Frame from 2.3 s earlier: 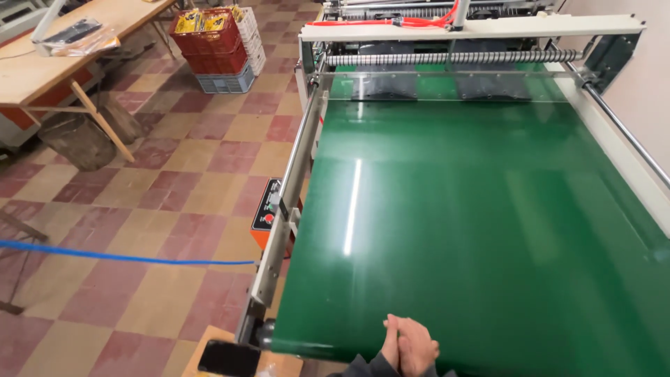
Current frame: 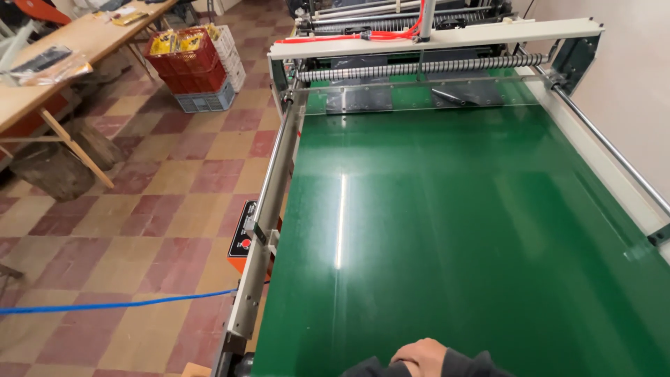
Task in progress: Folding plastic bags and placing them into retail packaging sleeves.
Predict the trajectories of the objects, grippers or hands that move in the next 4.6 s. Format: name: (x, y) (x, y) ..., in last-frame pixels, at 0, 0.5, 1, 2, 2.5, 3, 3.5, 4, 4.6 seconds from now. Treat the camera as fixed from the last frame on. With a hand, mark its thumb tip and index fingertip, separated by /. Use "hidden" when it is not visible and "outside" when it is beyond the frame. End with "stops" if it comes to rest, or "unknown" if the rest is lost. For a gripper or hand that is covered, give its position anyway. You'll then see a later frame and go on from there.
right hand: (406, 361)/(393, 354) outside/(382, 375) (432, 330)/(395, 342) (430, 320)/(389, 322) (455, 323)/(407, 328) (474, 370)/(487, 348) (474, 375)/(490, 349) stops

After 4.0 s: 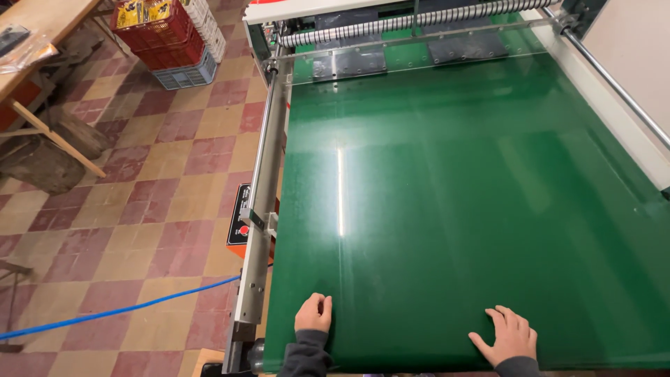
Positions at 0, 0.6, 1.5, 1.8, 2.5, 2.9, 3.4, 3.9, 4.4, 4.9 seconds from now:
stack of black plastic bags: (465, 44) (465, 44) (465, 44) (465, 44) (465, 44) (465, 44) (465, 44) (465, 44) (636, 201) (621, 194)
left hand: (329, 296)/(323, 302) (332, 299)/(325, 306) (333, 302)/(325, 308) (332, 302)/(326, 309) (368, 312)/(358, 314) (430, 336)/(425, 322) (523, 345)/(519, 325) (570, 310)/(574, 276) (557, 271)/(558, 262) (593, 269)/(581, 242)
right hand: (474, 336)/(490, 311) (473, 338)/(490, 314) (473, 340)/(491, 318) (474, 342)/(492, 319) (499, 322)/(513, 312) (552, 334)/(567, 329) (622, 318)/(644, 313) (646, 280)/outside (637, 269)/outside (638, 247)/(648, 237)

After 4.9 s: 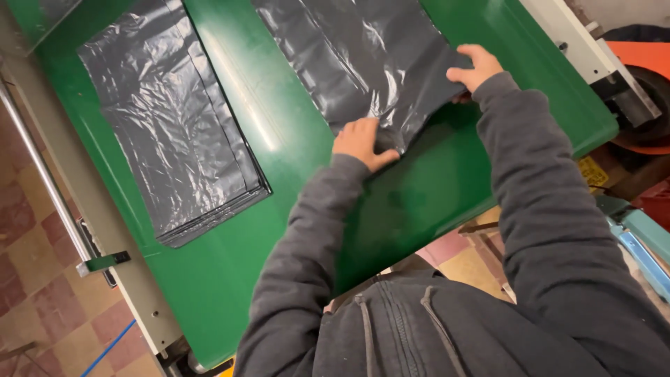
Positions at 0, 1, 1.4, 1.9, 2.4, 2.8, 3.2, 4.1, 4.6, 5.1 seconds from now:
stack of black plastic bags: (361, 63) (390, 124) (391, 153) (399, 163) (403, 172) (413, 184) (433, 181) (413, 155) stops
stack of black plastic bags: (174, 124) (174, 124) (174, 124) (174, 124) (174, 124) (174, 124) (174, 124) (152, 143) (174, 187) (256, 154)
left hand: (394, 147)/(376, 121) (333, 154)/(330, 159) (331, 162)/(330, 174) (357, 151)/(352, 144) (398, 185)/(376, 146) (402, 227)/(393, 223) (397, 178)/(397, 172) (241, 208)/(213, 189) (195, 262)/(189, 255) (220, 182)/(221, 183)
right hand: (448, 75)/(461, 52) (401, 55)/(402, 11) (418, 101)/(411, 91) (414, 177)/(411, 150) (410, 172)/(415, 128) (410, 242)/(401, 209) (478, 186)/(483, 182) (258, 154)/(273, 141) (321, 178)/(311, 145) (261, 83)/(247, 51)

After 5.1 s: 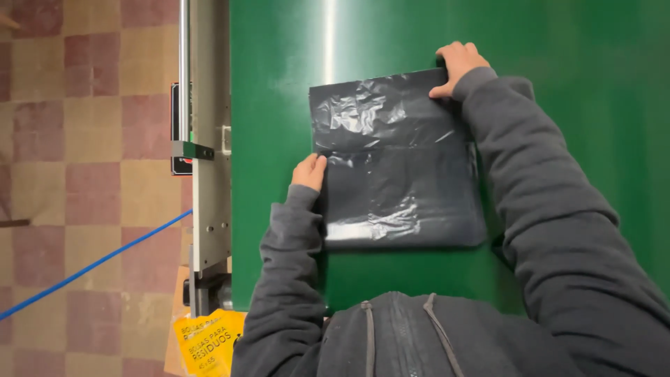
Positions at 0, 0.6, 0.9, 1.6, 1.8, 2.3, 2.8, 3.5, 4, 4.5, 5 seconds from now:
stack of black plastic bags: (396, 162) (404, 211) (398, 240) (373, 249) (404, 257) (428, 243) (339, 325) (401, 248) (371, 271) (435, 288) (416, 276)
yellow printed packaging sleeve: (213, 349) (213, 349) (213, 349) (213, 349) (213, 349) (213, 349) (213, 349) (217, 367) (215, 356) (333, 211) (329, 204)
left hand: (325, 158)/(320, 158) (321, 179)/(320, 179) (367, 203)/(359, 186) (345, 287)/(340, 271) (383, 279)/(385, 274) (396, 220)/(381, 214) (323, 314)/(308, 305) (244, 345)/(238, 348) (182, 358)/(183, 353) (363, 234)/(353, 223) (373, 223)/(370, 219)
right hand: (431, 89)/(440, 49) (467, 218)/(458, 213) (410, 249)/(414, 222) (358, 298)/(350, 257) (400, 304)/(382, 286) (463, 256)/(453, 254) (365, 268)/(368, 241) (413, 235)/(420, 225) (394, 244)/(398, 233) (462, 270)/(455, 250) (440, 259)/(438, 241)

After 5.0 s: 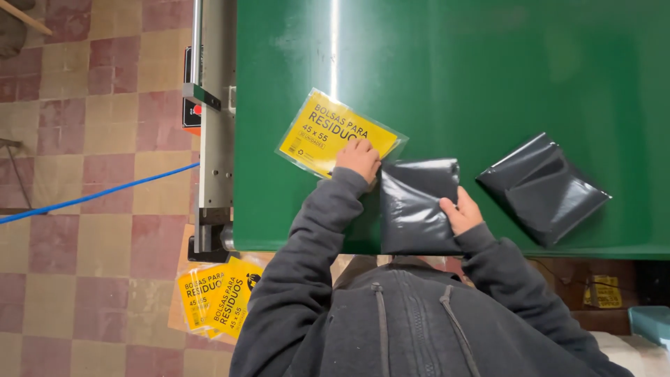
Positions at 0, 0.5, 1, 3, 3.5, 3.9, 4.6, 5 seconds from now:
stack of black plastic bags: (544, 190) (544, 190) (544, 190) hidden (554, 232) (501, 210) (508, 223) (470, 220)
stack of black plastic bags: (420, 206) (379, 225) (359, 207) hidden hidden hidden hidden hidden
yellow printed packaging sleeve: (338, 140) (339, 139) (330, 133) (337, 177) (294, 184) stops
yellow printed packaging sleeve: (234, 296) (234, 296) (234, 296) (200, 353) (226, 349) (213, 251) (412, 131) (415, 130)
left hand: (379, 164)/(376, 159) (382, 167)/(382, 161) (313, 184)/(304, 182) (240, 310)/(238, 311) (238, 302)/(238, 303) (244, 243)/(243, 241) (437, 178)/(433, 169) (444, 173)/(444, 164)
right hand: (443, 199)/(442, 184) (383, 200)/(388, 179) (374, 160)/(377, 156) (399, 191)/(405, 200) (511, 225)/(526, 206) (518, 219)/(552, 197) (530, 238)/(533, 219) (489, 235)/(500, 206)

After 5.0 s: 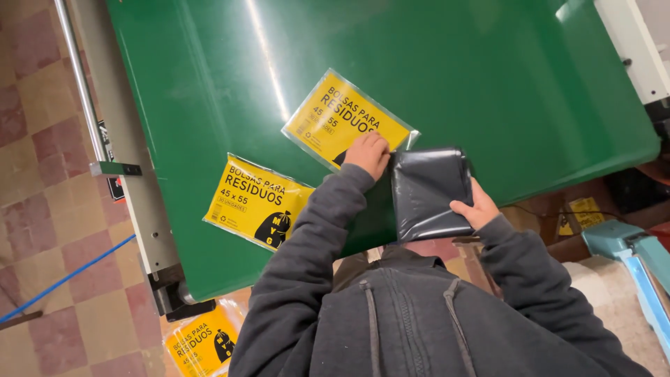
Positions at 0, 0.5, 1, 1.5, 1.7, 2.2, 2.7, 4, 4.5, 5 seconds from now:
stack of black plastic bags: (431, 194) (388, 206) (376, 202) (381, 226) (384, 244) hidden hidden hidden hidden hidden
yellow printed packaging sleeve: (348, 126) (347, 124) (345, 126) (368, 172) (372, 192) (289, 260) (215, 249) (222, 229) stops
left hand: (389, 159)/(386, 150) (391, 151)/(391, 144) (335, 177)/(324, 172) (346, 218)/(339, 216) (349, 240)/(344, 237) (262, 276)/(259, 263) (231, 275)/(230, 267) (266, 223)/(230, 203) (258, 221)/(223, 196) (264, 225)/(225, 196)
right hand: (448, 204)/(452, 174) (393, 193)/(397, 160) (402, 155)/(403, 155) (424, 205)/(426, 209) (432, 219)/(434, 224) (361, 187)/(364, 202) (296, 209)/(299, 209) (288, 203)/(296, 200) stops

